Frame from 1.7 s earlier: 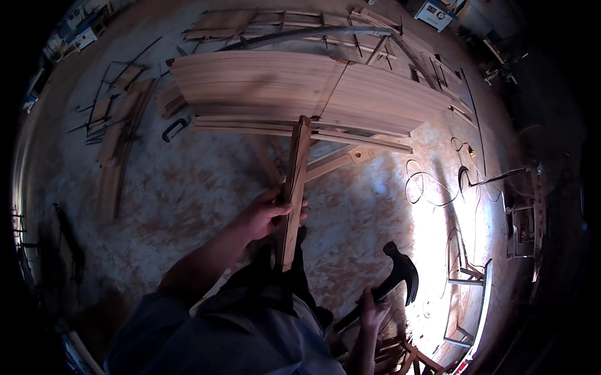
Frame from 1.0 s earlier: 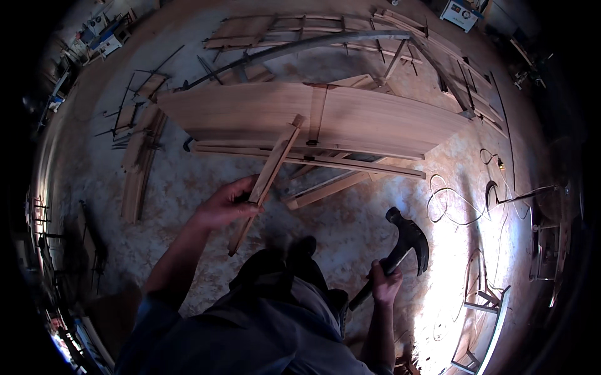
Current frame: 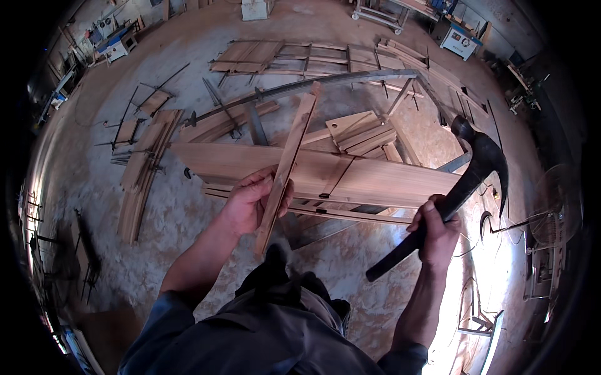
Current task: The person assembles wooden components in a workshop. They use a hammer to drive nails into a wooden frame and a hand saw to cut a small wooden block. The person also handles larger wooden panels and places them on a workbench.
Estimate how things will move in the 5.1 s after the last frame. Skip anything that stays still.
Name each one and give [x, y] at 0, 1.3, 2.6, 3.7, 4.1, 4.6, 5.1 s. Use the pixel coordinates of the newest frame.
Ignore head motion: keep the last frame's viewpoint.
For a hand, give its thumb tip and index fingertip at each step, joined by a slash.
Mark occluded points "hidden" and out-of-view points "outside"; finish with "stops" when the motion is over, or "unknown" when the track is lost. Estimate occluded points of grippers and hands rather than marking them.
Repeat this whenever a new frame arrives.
claw hammer: [455, 197] [379, 177] [413, 139] [413, 141] [414, 137] [414, 141] [412, 142]
short wooden rail with tenons: [287, 167] [351, 186] [310, 135] [304, 115] [292, 120] [295, 121] [296, 109]
left hand: [266, 178]/[290, 170] [347, 197]/[348, 182] [335, 161]/[325, 137] [308, 125]/[299, 109] [284, 100]/[275, 106] [284, 102]/[282, 103] [295, 125]/[293, 109]
right hand: [428, 201]/[427, 200] [360, 206]/[365, 191] [404, 156]/[409, 160] stops

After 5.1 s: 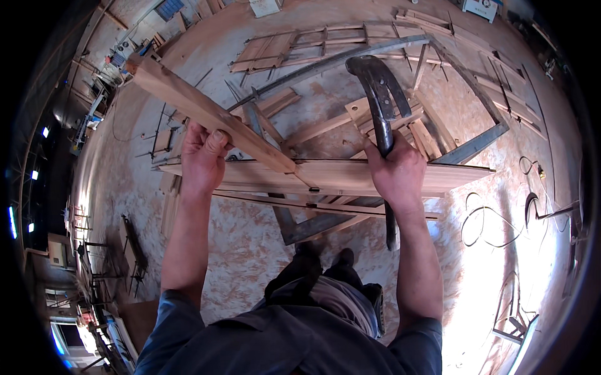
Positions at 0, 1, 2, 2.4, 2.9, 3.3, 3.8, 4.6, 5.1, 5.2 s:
claw hammer: [381, 120] [381, 119] [379, 104] [277, 111] [271, 100] [264, 112] [288, 132] [301, 148] [418, 157] [405, 215]
short wooden rail with tenons: [218, 120] [244, 129] [282, 153] [289, 152] [286, 155] [284, 155] [289, 162] [271, 182] [269, 196] [271, 193]
wide wooden panel: [321, 175] [321, 175] [321, 175] [321, 175] [321, 175] [321, 175] [321, 175] [218, 172] [324, 184] [322, 183]
left hand: [218, 136]/[217, 120] [265, 161]/[261, 140] [289, 177]/[280, 157] [293, 173]/[280, 154] [292, 174]/[282, 152] [289, 174]/[281, 153] [290, 175]/[279, 158] [284, 189]/[277, 175] [287, 196]/[277, 178] [288, 194]/[277, 175]
right hand: [369, 143]/[382, 141] [367, 143]/[381, 143] [367, 160]/[386, 152] [321, 163]/[351, 152] [311, 168]/[347, 162] [292, 174]/[342, 169] [327, 176]/[368, 168] [348, 199]/[376, 183] [386, 206]/[390, 195] [386, 246]/[386, 237]

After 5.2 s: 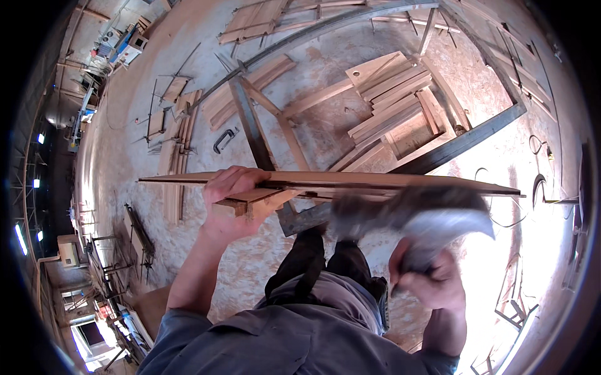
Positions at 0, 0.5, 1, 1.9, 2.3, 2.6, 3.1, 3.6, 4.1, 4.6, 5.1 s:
claw hammer: [423, 234] [336, 239] [326, 226] [324, 229] [325, 228] [325, 227] [323, 228] [320, 227] [347, 250] [380, 262] [392, 195]
short wooden rail with tenons: [258, 201] [249, 200] [254, 189] [242, 196] [237, 192] [234, 190] [229, 189] [199, 199] [209, 227] [216, 245] [236, 254]
wide wooden panel: [321, 182] [344, 178] [335, 171] [342, 173] [344, 171] [341, 167] [339, 166] [337, 166] [327, 170] [311, 177] [299, 183]
left hand: [280, 200]/[265, 178] [280, 199]/[263, 173] [276, 192]/[266, 168] [277, 193]/[263, 168] [276, 190]/[263, 165] [277, 190]/[264, 165] [278, 188]/[265, 164] [279, 190]/[262, 163] [268, 204]/[250, 180] [269, 205]/[252, 195] [271, 213]/[258, 204]
right hand: [397, 274]/[397, 258] [328, 235]/[331, 243] [317, 228]/[319, 236] [318, 228]/[321, 236] [316, 228]/[318, 235] [316, 230]/[319, 237] [316, 231]/[319, 237] [312, 235]/[316, 242] [344, 266]/[351, 264] [366, 277]/[372, 278] [341, 245]/[350, 224]

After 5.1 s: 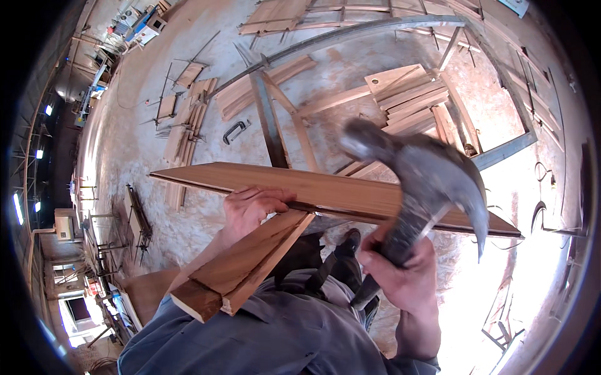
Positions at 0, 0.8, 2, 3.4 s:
claw hammer: [413, 216] [361, 204] [356, 235] [349, 252]
short wooden rail with tenons: [252, 255] [270, 265] [240, 208] [239, 205]
wide wooden panel: [324, 192] [310, 196] [328, 197] [334, 197]
left hand: [291, 217]/[279, 207] [294, 225]/[283, 216] [291, 210]/[285, 186] [288, 212]/[290, 199]
right hand: [361, 256]/[372, 238] [338, 242]/[342, 221] [343, 241]/[336, 238] [338, 251]/[328, 250]

